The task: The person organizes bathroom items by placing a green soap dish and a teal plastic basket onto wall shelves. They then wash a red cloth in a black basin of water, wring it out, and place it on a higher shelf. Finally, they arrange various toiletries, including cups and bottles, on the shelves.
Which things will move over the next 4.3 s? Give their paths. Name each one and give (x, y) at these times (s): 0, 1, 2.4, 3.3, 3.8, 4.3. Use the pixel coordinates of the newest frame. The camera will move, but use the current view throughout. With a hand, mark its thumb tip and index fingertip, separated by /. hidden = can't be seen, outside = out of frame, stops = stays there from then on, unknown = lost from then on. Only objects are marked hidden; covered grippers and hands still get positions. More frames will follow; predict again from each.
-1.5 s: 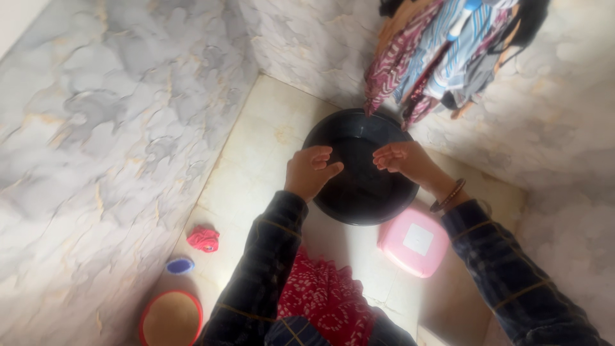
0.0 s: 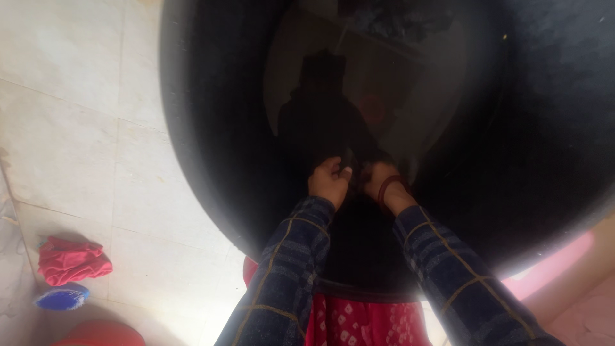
red fabric hair band: (356, 175) (358, 133) hidden hidden hidden hidden
left hand: (348, 170)/(337, 159) (346, 132)/(330, 125) unknown
right hand: (363, 180)/(365, 174) (377, 144)/(373, 137) unknown

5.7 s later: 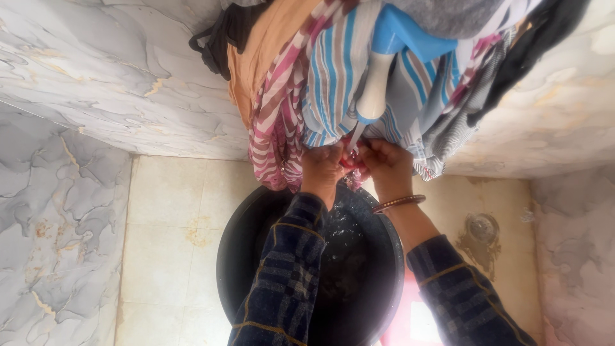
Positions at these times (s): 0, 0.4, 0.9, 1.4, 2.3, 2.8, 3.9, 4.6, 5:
red fabric hair band: (351, 162) (356, 167) (359, 163) (344, 154) (358, 153) (351, 147) hidden (345, 216) (365, 201)
left hand: (342, 141)/(347, 154) (343, 134)/(343, 163) (351, 150)/(355, 149) (330, 131)/(344, 128) (338, 132)/(352, 126) (349, 125)/(358, 123) (346, 152)/(342, 136) (330, 179)/(347, 181) (315, 182)/(340, 174)
right hand: (363, 149)/(359, 144) (369, 143)/(359, 156) (352, 165)/(355, 140) (358, 147)/(348, 144) (379, 152)/(381, 143) (358, 152)/(359, 144) (390, 195)/(339, 185) (344, 203)/(336, 185) (371, 192)/(365, 188)

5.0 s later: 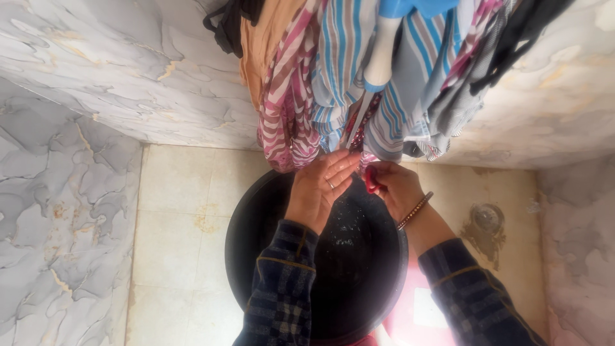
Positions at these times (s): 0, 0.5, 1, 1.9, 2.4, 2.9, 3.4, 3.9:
red fabric hair band: (371, 181) (382, 194) (367, 166) (372, 156) (360, 141) (345, 133) (364, 128) hidden
left hand: (323, 154)/(347, 149) (295, 140)/(331, 141) (317, 129)/(358, 139) (345, 96)/(362, 117) (345, 96)/(356, 121) (339, 123)/(337, 122) (361, 109)/(373, 112) (366, 107)/(376, 105)
right hand: (377, 172)/(370, 168) (372, 170)/(367, 174) (354, 168)/(351, 159) (375, 133)/(368, 131) (358, 145)/(356, 125) (356, 126)/(354, 112) (371, 122)/(368, 104) (368, 115)/(373, 101)

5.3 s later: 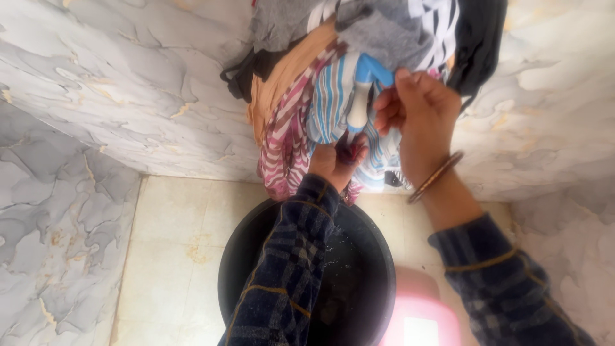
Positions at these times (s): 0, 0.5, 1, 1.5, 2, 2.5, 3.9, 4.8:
red fabric hair band: (348, 152) (349, 155) (325, 185) (294, 224) (252, 278) outside hidden hidden
blue tap handle: (375, 70) (366, 68) (365, 80) (365, 80) (365, 80) (365, 80) (365, 80) hidden
left hand: (335, 128)/(347, 127) (341, 136)/(349, 138) (327, 184)/(332, 193) (290, 213)/(295, 236) (223, 254)/(249, 256) outside/(135, 318) unknown
right hand: (404, 72)/(390, 93) (374, 81)/(359, 95) (376, 186)/(367, 193) (332, 225)/(326, 223) (250, 300)/(256, 271) outside/(152, 326) outside unknown

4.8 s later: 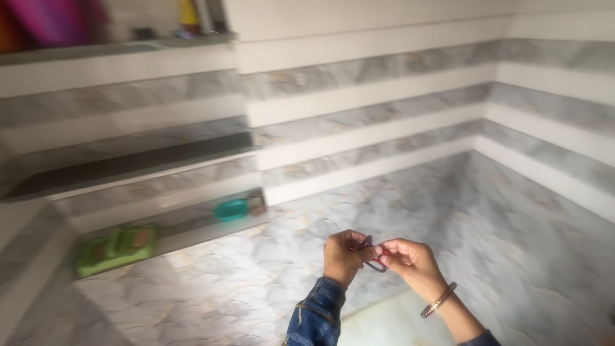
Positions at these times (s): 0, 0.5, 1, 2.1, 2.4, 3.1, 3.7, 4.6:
red fabric hair band: (374, 255) (265, 248) (226, 237) (263, 132) (243, 64) (202, 18) (208, 31) (213, 29)
left hand: (377, 250)/(368, 245) (259, 246)/(260, 242) (200, 237)/(194, 228) (239, 154)/(237, 146) (237, 126)/(233, 119) (205, 121)/(203, 115) (195, 130)/(193, 124) (88, 84)/(70, 74)
right hand: (384, 259)/(379, 246) (269, 245)/(266, 237) (241, 231)/(237, 229) (258, 122)/(257, 118) (241, 50)/(242, 46) (203, 9)/(196, 9) (213, 29)/(205, 26) (98, 21)/(96, 2)

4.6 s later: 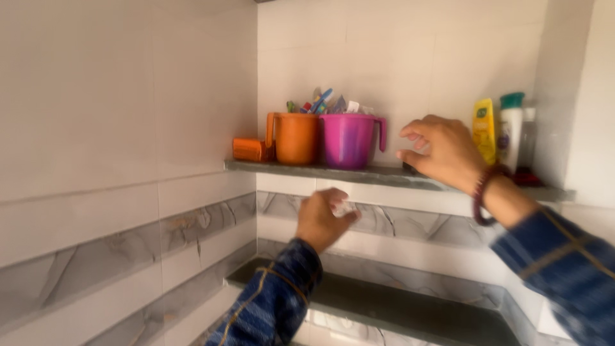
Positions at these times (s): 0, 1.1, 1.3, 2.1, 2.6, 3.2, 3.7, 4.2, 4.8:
pink plastic mug: (349, 140) (349, 140) (356, 140) (364, 140) (368, 141) (362, 140) stops
orange plastic mug with toothbrushes: (297, 138) (297, 138) (297, 138) (297, 138) (297, 138) (297, 138) (296, 138) (310, 138) (322, 139)
left hand: (359, 215)/(345, 198) (346, 154)/(338, 136) (350, 153)/(340, 136) (362, 151)/(352, 146) (364, 158)/(357, 148) (335, 142)/(329, 129) (281, 136)/(274, 127) (302, 129)/(290, 129) (321, 135)/(313, 136)
right hand: (402, 157)/(406, 138) (354, 124)/(363, 116) (381, 112)/(382, 103) (374, 121)/(383, 117) (366, 121)/(379, 115) (363, 113)/(375, 99) (354, 112)/(371, 99) (359, 129)/(377, 118) (362, 124)/(379, 118)

